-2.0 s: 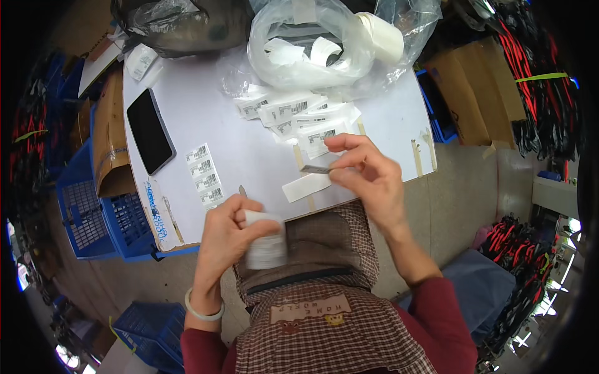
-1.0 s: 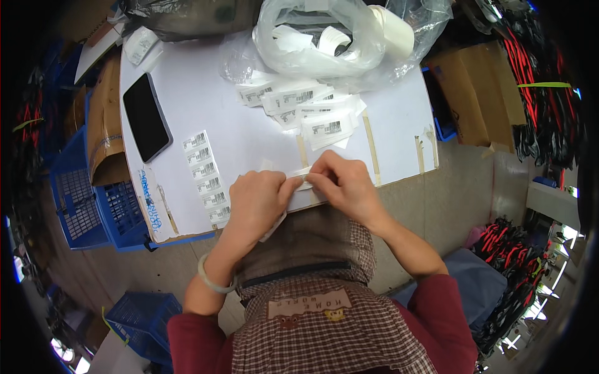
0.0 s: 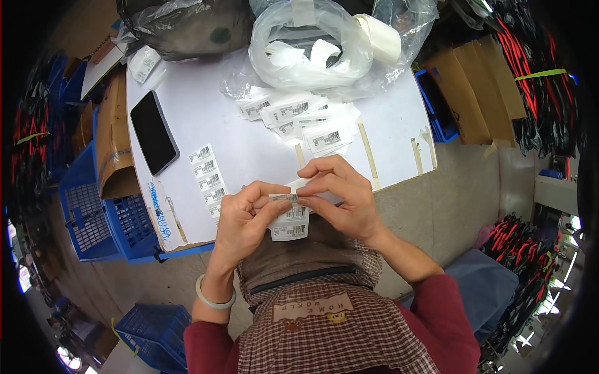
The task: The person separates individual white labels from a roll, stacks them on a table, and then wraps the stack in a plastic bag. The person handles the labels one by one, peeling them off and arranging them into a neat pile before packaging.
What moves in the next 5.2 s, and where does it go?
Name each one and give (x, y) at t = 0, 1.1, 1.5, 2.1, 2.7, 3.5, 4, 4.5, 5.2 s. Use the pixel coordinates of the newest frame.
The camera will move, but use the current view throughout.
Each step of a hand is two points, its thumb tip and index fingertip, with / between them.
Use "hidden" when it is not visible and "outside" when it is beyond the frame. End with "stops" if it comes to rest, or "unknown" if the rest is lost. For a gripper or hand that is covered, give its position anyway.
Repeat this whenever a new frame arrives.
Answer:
barcode sticker backing strip: (289, 220) (277, 228) (286, 179) (287, 217) (270, 223) (290, 173) (275, 193) (261, 217) (239, 181)
white barcode label: (286, 199) (303, 187) (321, 136) (325, 138) (325, 138) hidden hidden hidden hidden
white barcode label: hidden hidden hidden (288, 205) (301, 189) (317, 138) (327, 138) stops
white barcode label: hidden hidden hidden hidden hidden hidden (281, 182) (309, 187) (299, 188)
left hand: (283, 202)/(285, 195) (296, 186)/(280, 200) (309, 144)/(290, 158) (284, 213)/(280, 205) (278, 193)/(271, 206) (309, 147)/(287, 156) (283, 182)/(291, 173) (267, 206)/(269, 207) (295, 187)/(277, 199)
right hand: (304, 201)/(304, 191) (310, 182)/(317, 180) (331, 131)/(347, 127) (305, 199)/(306, 191) (311, 183)/(316, 182) (323, 137)/(340, 129) (301, 189)/(301, 177) (319, 185)/(323, 183) (307, 184)/(313, 182)

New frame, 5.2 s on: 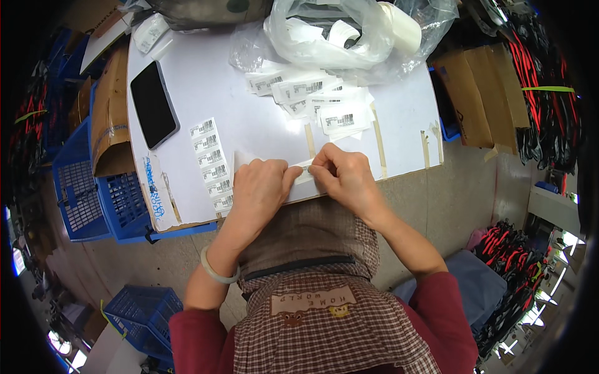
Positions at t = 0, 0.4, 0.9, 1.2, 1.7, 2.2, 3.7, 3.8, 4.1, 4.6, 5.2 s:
barcode sticker backing strip: (241, 160) (264, 105) (357, 101) (293, 138) (344, 140) (399, 27) hidden hidden hidden hidden hidden
barcode sticker backing strip: (212, 165) (212, 165) (212, 165) (212, 165) (212, 165) (201, 160) (282, 248) (283, 248) (291, 245) (297, 245) (276, 217)
white barcode label: (304, 172) (325, 121) hidden hidden hidden hidden hidden hidden hidden hidden hidden
white barcode label: hidden hidden hidden hidden hidden hidden (289, 216) (290, 216) (297, 221) (295, 219) (313, 173)
left hand: (300, 170)/(279, 182) (319, 130)/(297, 137) (373, 165)/(377, 143) (322, 159)/(340, 141) (358, 172)/(386, 162) (252, 155)/(248, 144) (284, 222)/(283, 222) (287, 223)/(286, 222) (295, 229)/(290, 223) (301, 226)/(293, 210) (291, 184)/(279, 197)
right hand: (312, 168)/(319, 167) (333, 119)/(348, 120) (389, 97)/(375, 87) (413, 53)/(398, 55) (363, 127)/(351, 133) (404, 36)/(420, 33) (289, 210)/(291, 209) (290, 209)/(293, 209) (293, 212)/(297, 221) (315, 218)/(318, 209) (324, 168)/(329, 169)

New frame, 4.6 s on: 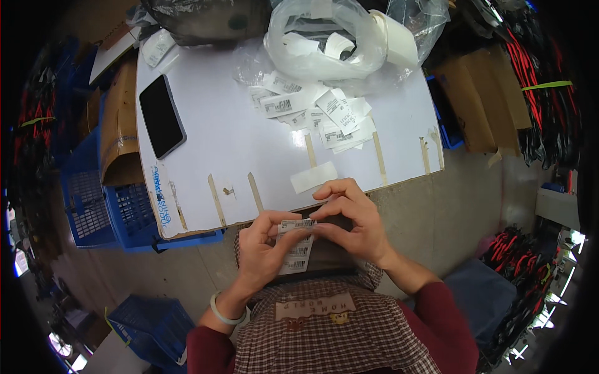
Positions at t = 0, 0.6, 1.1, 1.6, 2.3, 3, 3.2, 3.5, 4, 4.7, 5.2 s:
barcode sticker backing strip: (297, 250) (278, 227) (284, 213) (275, 225) (285, 201) (296, 173) (299, 182) (283, 225) (272, 224) hidden hidden
white barcode label: (297, 225) (314, 181) (291, 167) (320, 185) (310, 185) (338, 133) (338, 133) (338, 133) (338, 133) (338, 133) hidden
white barcode label: hidden hidden hidden hidden hidden hidden (302, 162) (340, 170) (310, 185) (310, 185) (339, 139)
left hand: (303, 232)/(295, 217) (293, 193)/(282, 206) (301, 204)/(284, 210) (289, 190)/(278, 204) (300, 185)/(281, 200) (315, 129)/(312, 146) (304, 162)/(310, 150) (281, 205)/(278, 201) (284, 192)/(277, 205) (302, 183)/(282, 196) (327, 141)/(306, 149)
right hand: (316, 224)/(318, 216) (325, 176)/(330, 177) (312, 172)/(309, 161) (331, 180)/(337, 178) (320, 179)/(326, 178) (332, 152)/(347, 147) (317, 175)/(320, 160) (335, 180)/(338, 170) (320, 181)/(326, 183) (316, 180)/(323, 179) (349, 136)/(370, 138)

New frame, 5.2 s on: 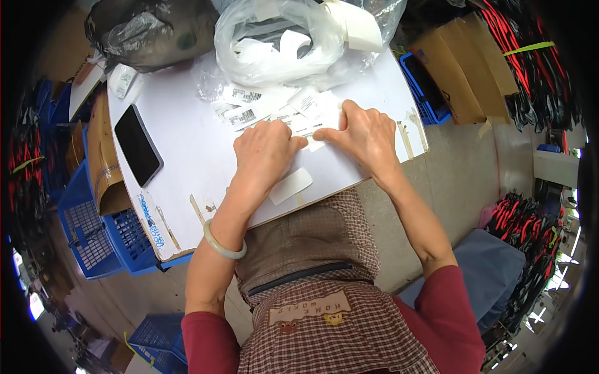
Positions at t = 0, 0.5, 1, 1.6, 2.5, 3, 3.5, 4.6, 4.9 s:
barcode sticker backing strip: hidden hidden hidden hidden (286, 183) (267, 226) (294, 256) (264, 229) (265, 230)
white barcode label: hidden hidden hidden hidden hidden hidden (282, 232) (286, 190) (287, 191)
white barcode label: (307, 103) (305, 106) (304, 110) (288, 115) (313, 142) (315, 134) (321, 132) stops
left hand: (300, 141)/(280, 153) (299, 142)/(282, 154) (301, 141)/(284, 153) (302, 142)/(283, 155) (295, 153)/(292, 152) (262, 199)/(269, 183) (289, 239)/(288, 223) (266, 196)/(261, 208) (272, 192)/(261, 205)
right hand: (321, 133)/(344, 131) (304, 106)/(316, 96) (312, 100)/(319, 89) (302, 116)/(291, 104) (317, 147)/(312, 137) (313, 159)/(314, 133) (301, 234)/(298, 221) (294, 183)/(299, 181) (292, 184)/(298, 181)

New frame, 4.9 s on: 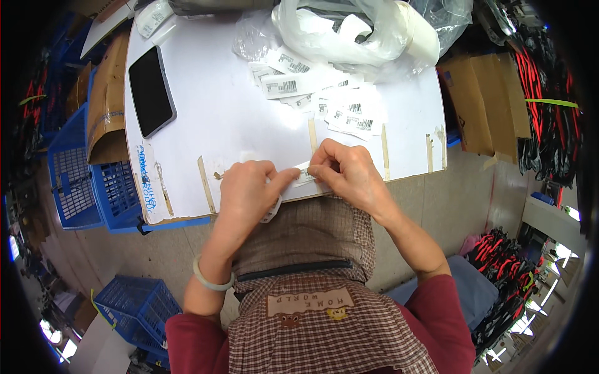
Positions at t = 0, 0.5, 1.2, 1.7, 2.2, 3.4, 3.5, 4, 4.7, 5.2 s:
barcode sticker backing strip: (271, 210) (280, 184) (295, 141) (288, 207) (270, 213) hidden hidden (250, 198) (239, 236) (290, 234)
white barcode label: (304, 174) (327, 111) (344, 120) (339, 132) (339, 132) hidden hidden hidden hidden hidden
white barcode label: hidden hidden hidden (294, 183) (306, 174) (336, 127) (337, 126) (347, 131) stops
white fabric tag: hidden hidden (344, 197) (344, 197) (344, 197) (344, 197) (344, 197) (334, 217) (325, 234) (296, 222)
left hand: (289, 172)/(273, 183) (323, 122)/(298, 122) (329, 104)/(313, 122) (294, 194)/(288, 181) (286, 180)/(274, 189) (322, 126)/(300, 132) (323, 124)/(303, 129) (280, 166)/(264, 188) (255, 207)/(254, 216) (309, 212)/(309, 212)
right hand: (314, 168)/(320, 166) (339, 119)/(354, 113) (338, 139)/(352, 127) (315, 183)/(320, 174) (320, 168)/(325, 169) (342, 129)/(359, 126) (348, 128)/(366, 126) (328, 207)/(330, 200) (320, 216)/(326, 217) (304, 194)/(312, 194)

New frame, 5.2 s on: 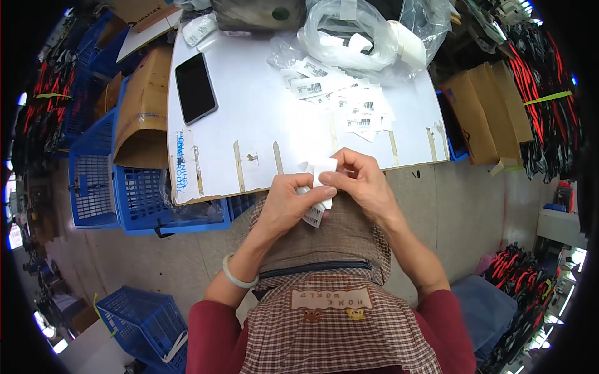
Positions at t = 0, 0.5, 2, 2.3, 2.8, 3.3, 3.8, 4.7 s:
barcode sticker backing strip: (314, 213) (282, 207) (249, 147) (265, 145) (292, 140) (322, 137) (274, 75) (260, 102)
white fabric tag: (323, 175) (324, 151) (320, 147) (321, 152) (356, 124) (366, 123) (366, 123) hidden
small stack of white tags: hidden hidden hidden hidden hidden hidden (332, 56) (345, 69)
left hand: (331, 190)/(331, 195) (280, 183)/(288, 178) (307, 159)/(289, 170) (311, 156)/(291, 169) (346, 129)/(319, 136) (340, 114)/(326, 120) (309, 94)/(308, 81) (271, 85)/(271, 77)
right hand: (326, 172)/(333, 175) (328, 162)/(324, 148) (332, 156)/(337, 157) (330, 155)/(335, 155) (364, 128)/(379, 126) (386, 90)/(392, 86) (345, 58)/(338, 44) (352, 86)/(358, 80)

